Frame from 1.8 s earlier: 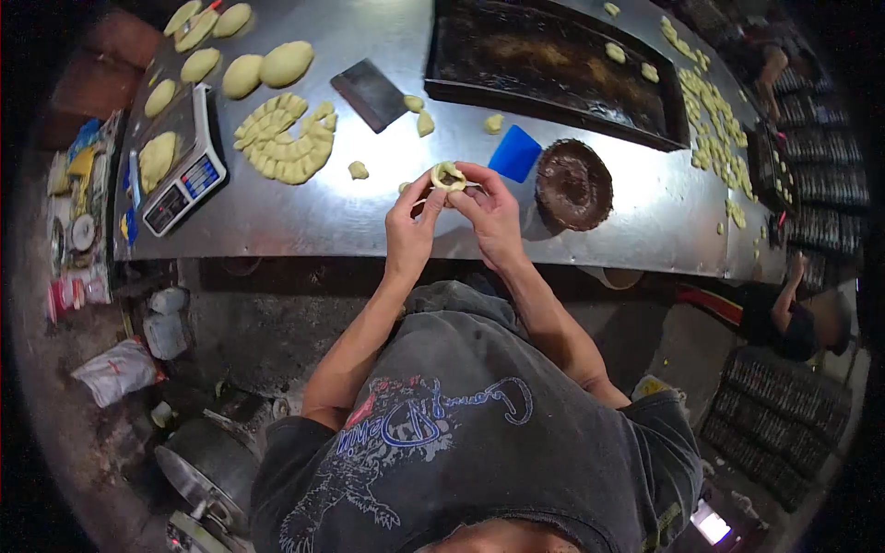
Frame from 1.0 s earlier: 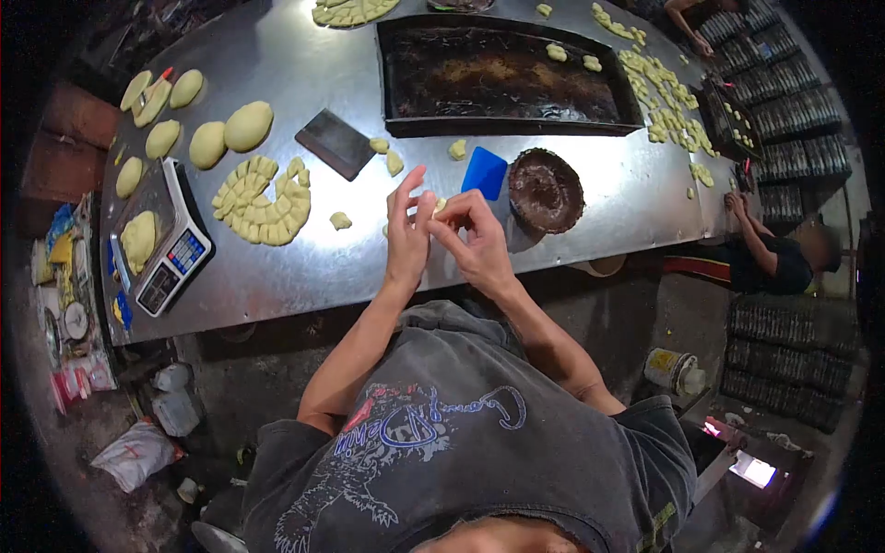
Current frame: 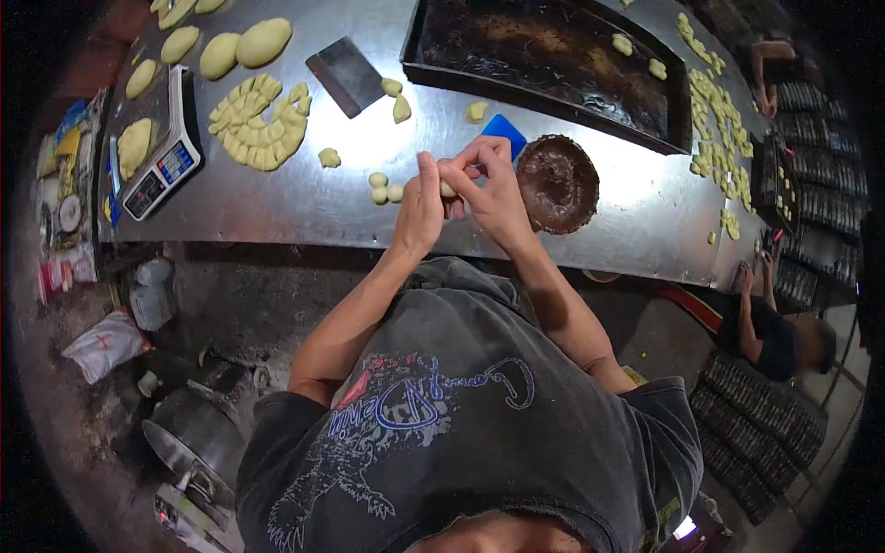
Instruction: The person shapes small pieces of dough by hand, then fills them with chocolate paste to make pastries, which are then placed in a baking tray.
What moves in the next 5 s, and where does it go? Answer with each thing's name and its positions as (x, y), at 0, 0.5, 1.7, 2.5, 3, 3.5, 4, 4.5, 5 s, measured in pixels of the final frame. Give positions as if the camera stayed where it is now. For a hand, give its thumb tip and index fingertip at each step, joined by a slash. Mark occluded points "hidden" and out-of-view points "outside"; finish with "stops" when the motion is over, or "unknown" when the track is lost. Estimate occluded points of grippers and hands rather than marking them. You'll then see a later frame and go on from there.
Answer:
small filled dough ball: (448, 187) (399, 181) (409, 171) (391, 186) (393, 147) (439, 44) (454, 44) stops
cluster of small dough balls: (384, 189) (384, 189) (382, 188) (384, 192) (388, 149) (436, 45) (445, 48) stops
small dough piece: (401, 108) (401, 108) (401, 108) (401, 108) (401, 108) (401, 108) (399, 108) (398, 231) (447, 194)
left hand: (420, 153)/(467, 189) (360, 195)/(369, 188) (380, 203)/(373, 179) (378, 200)/(366, 160) (310, 241)/(307, 231) (322, 270)/(321, 262) (307, 247)/(306, 236) (327, 181)/(310, 162) (435, 195)/(443, 179)
right hand: (446, 171)/(452, 167) (389, 189)/(389, 170) (401, 165)/(408, 165) (390, 204)/(382, 174) (373, 154)/(381, 138) (422, 41)/(440, 19) (389, 99)/(400, 95) (389, 217)/(386, 206) (450, 189)/(464, 171)

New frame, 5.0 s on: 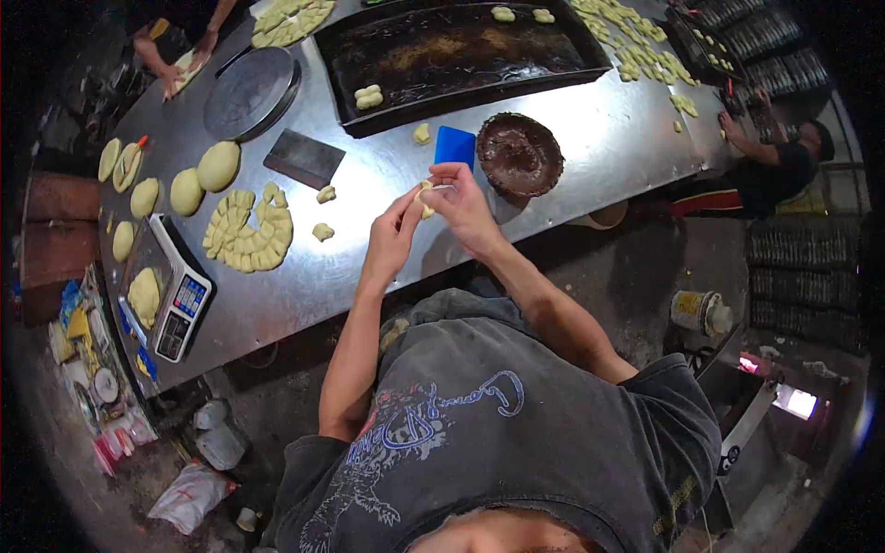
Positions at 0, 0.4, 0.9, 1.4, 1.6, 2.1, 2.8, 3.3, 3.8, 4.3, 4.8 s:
small dough piece: (427, 199) (423, 200) (386, 221) (393, 221) (389, 215) (465, 193) (525, 187) (511, 187) (437, 178) (402, 231) (400, 237)
left hand: (419, 205)/(420, 192) (401, 199)/(404, 184) (377, 220)/(378, 209) (366, 231)/(372, 223) (369, 218)/(382, 211) (458, 186)/(447, 162) (554, 168)/(537, 132) (462, 172)/(484, 186) (435, 188)/(434, 179) (385, 250)/(383, 240) (379, 230)/(400, 231)
right hand: (426, 192)/(430, 174) (422, 199)/(421, 188) (387, 236)/(383, 206) (405, 209)/(405, 191) (394, 240)/(392, 208) (479, 197)/(480, 172) (535, 159)/(523, 162) (515, 160)/(511, 169) (455, 182)/(448, 160) (399, 230)/(394, 230) (394, 261)/(400, 250)

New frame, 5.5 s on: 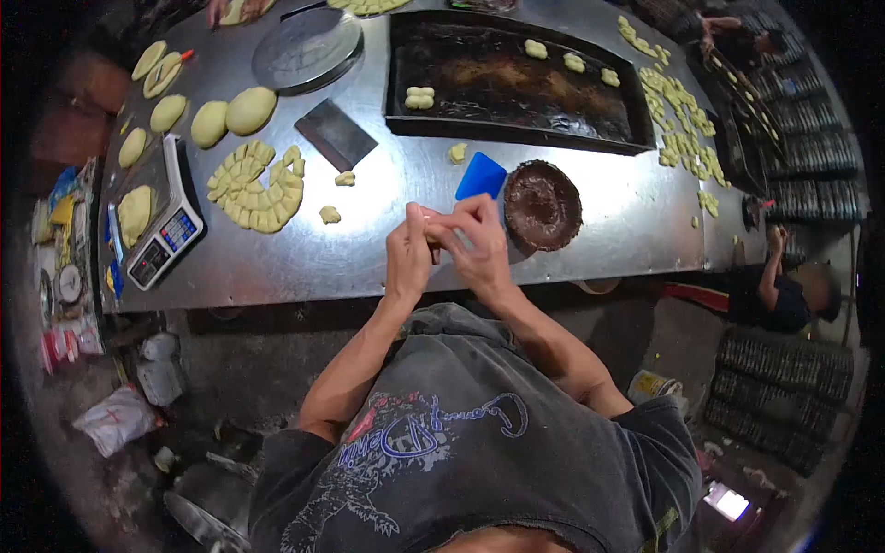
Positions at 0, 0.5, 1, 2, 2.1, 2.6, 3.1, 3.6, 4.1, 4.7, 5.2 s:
small dough piece: (433, 241) (402, 239) (390, 230) stops
small dough piece: (344, 178) (344, 178) (341, 180) hidden hidden (526, 229) (511, 214) (403, 226) (402, 242) (433, 231) (432, 219)
left hand: (410, 204)/(447, 221) (351, 231)/(388, 221) (242, 320)/(250, 307) (516, 266)/(516, 246) (530, 274)/(533, 246) (484, 209)/(496, 225) (496, 204)/(509, 212) (368, 228)/(382, 219) (385, 255)/(390, 233) (431, 214)/(442, 226) (415, 203)/(434, 202)
right hand: (437, 228)/(443, 218) (390, 247)/(385, 222) (335, 191)/(332, 182) (480, 252)/(474, 239) (502, 253)/(493, 241) (535, 227)/(533, 227) (536, 198)/(517, 197) (426, 216)/(413, 206) (409, 238)/(401, 238) (436, 241)/(445, 237) (434, 222)/(436, 212)

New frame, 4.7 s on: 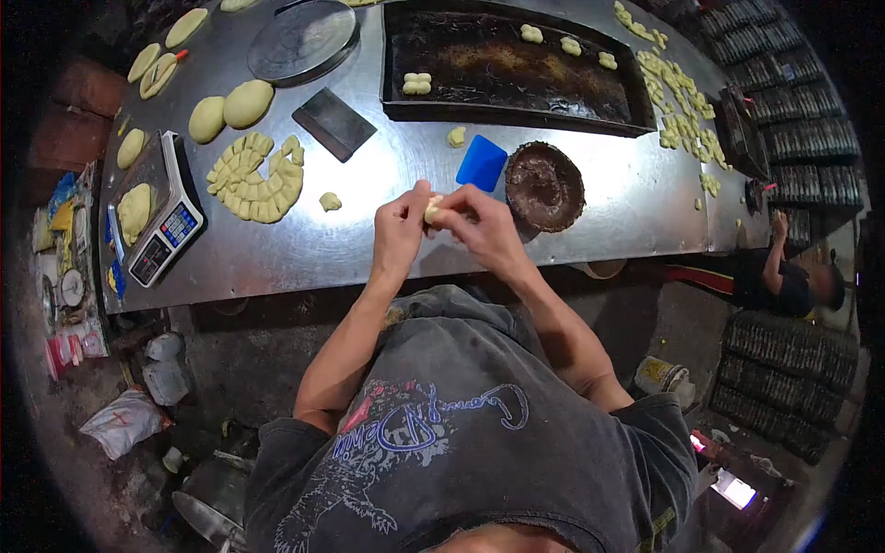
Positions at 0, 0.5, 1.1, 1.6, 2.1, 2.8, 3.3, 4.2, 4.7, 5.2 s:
small dough piece: (434, 210) (432, 198) (404, 241) (395, 217) (380, 235) stops
small dough piece: (456, 137) (456, 137) (456, 137) (456, 137) (452, 136) (407, 212) (531, 214) (455, 170) (366, 207) (379, 218)
left hand: (432, 192)/(444, 205) (415, 180)/(434, 180) (372, 222)/(414, 235) (289, 269)/(297, 258) (257, 313)/(265, 298) (381, 187)/(400, 155) (549, 234)/(531, 179) (447, 180)/(441, 166) (356, 215)/(372, 203) (371, 197)/(379, 212)
right hand: (437, 218)/(446, 214) (434, 198)/(436, 188) (402, 231)/(400, 213) (385, 219)/(382, 198) (442, 133)/(450, 125) (408, 227)/(407, 205) (541, 205)/(535, 202) (469, 182)/(466, 167) (372, 214)/(377, 211) (385, 219)/(386, 215)

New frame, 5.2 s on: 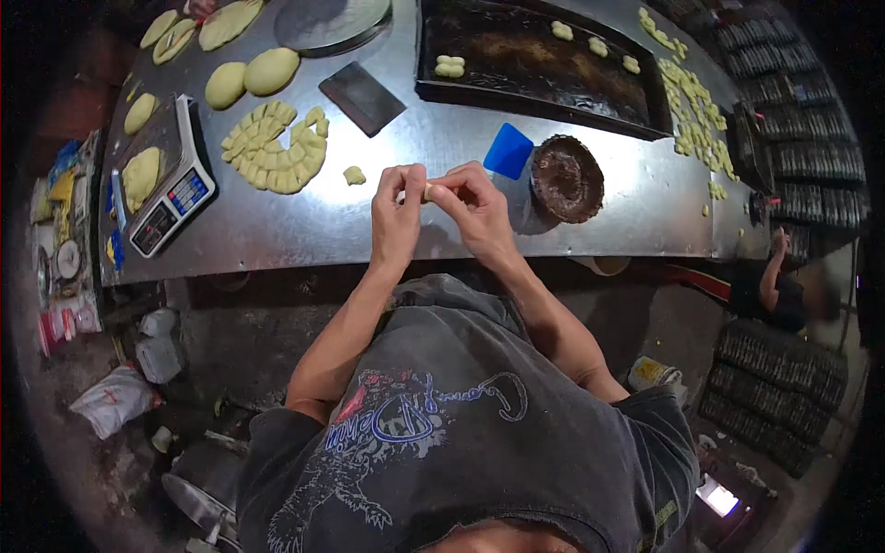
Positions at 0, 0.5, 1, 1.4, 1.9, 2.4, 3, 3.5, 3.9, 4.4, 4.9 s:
small dough piece: (426, 191) (493, 174) (484, 179) (441, 198) (417, 211) hidden hidden (424, 213) stops
small dough piece: (354, 176) (354, 176) (354, 176) (354, 176) (354, 176) (326, 197) (462, 190) (566, 195) (555, 192) (494, 177) (421, 173)
left hand: (420, 169)/(422, 186) (501, 170)/(505, 156) (455, 150)/(490, 173) (402, 182)/(460, 193) (298, 261)/(301, 249) (256, 283)/(267, 266) (488, 217)/(496, 179) (536, 177)/(523, 184) (529, 176)/(536, 194) (479, 164)/(487, 170) (390, 179)/(399, 163)
right hand: (435, 192)/(434, 189) (506, 163)/(502, 160) (492, 174)/(499, 162) (448, 195)/(450, 175) (412, 218)/(417, 196) (320, 206)/(318, 202) (464, 217)/(456, 195) (576, 194)/(574, 191) (566, 177)/(560, 186) (510, 161)/(498, 160) (447, 179)/(436, 157)

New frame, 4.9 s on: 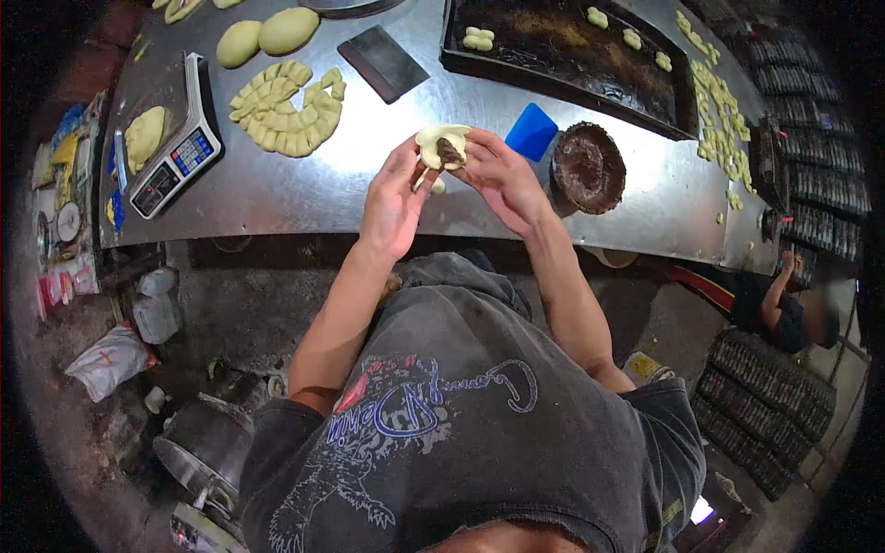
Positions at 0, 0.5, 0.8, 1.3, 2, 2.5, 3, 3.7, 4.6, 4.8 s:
small dough piece: (420, 171) (420, 171) (420, 171) (420, 171) (420, 171) (420, 171) (423, 172) (418, 173) (540, 47) (540, 47)
small dough piece: (418, 185) (418, 185) (418, 185) (418, 185) (418, 185) (418, 185) (420, 181) (415, 179) (540, 56) (540, 56)
small dough piece: (437, 185) (437, 185) hidden hidden hidden hidden (430, 185) (425, 184) (549, 58) (549, 58)
small dough piece: (442, 147) (465, 173) (501, 165) (506, 177) (419, 206) (432, 197) (431, 177) (430, 176) (549, 49) (549, 49)
left hand: (411, 150)/(421, 134) (456, 174)/(460, 154) (500, 161)/(495, 135) (505, 149)/(512, 164) (387, 179)/(443, 200) (403, 201)/(410, 194) (416, 190)/(421, 165) (364, 206)/(363, 197) (348, 259)/(344, 251) (331, 263)/(328, 254)
right hand: (472, 156)/(461, 131) (475, 161)/(472, 170) (512, 162)/(499, 156) (514, 169)/(518, 163) (421, 199)/(430, 190) (435, 208)/(433, 187) (422, 192)/(426, 164) (412, 187)/(413, 168) (483, 30)/(495, 15) (367, 76)/(365, 73)

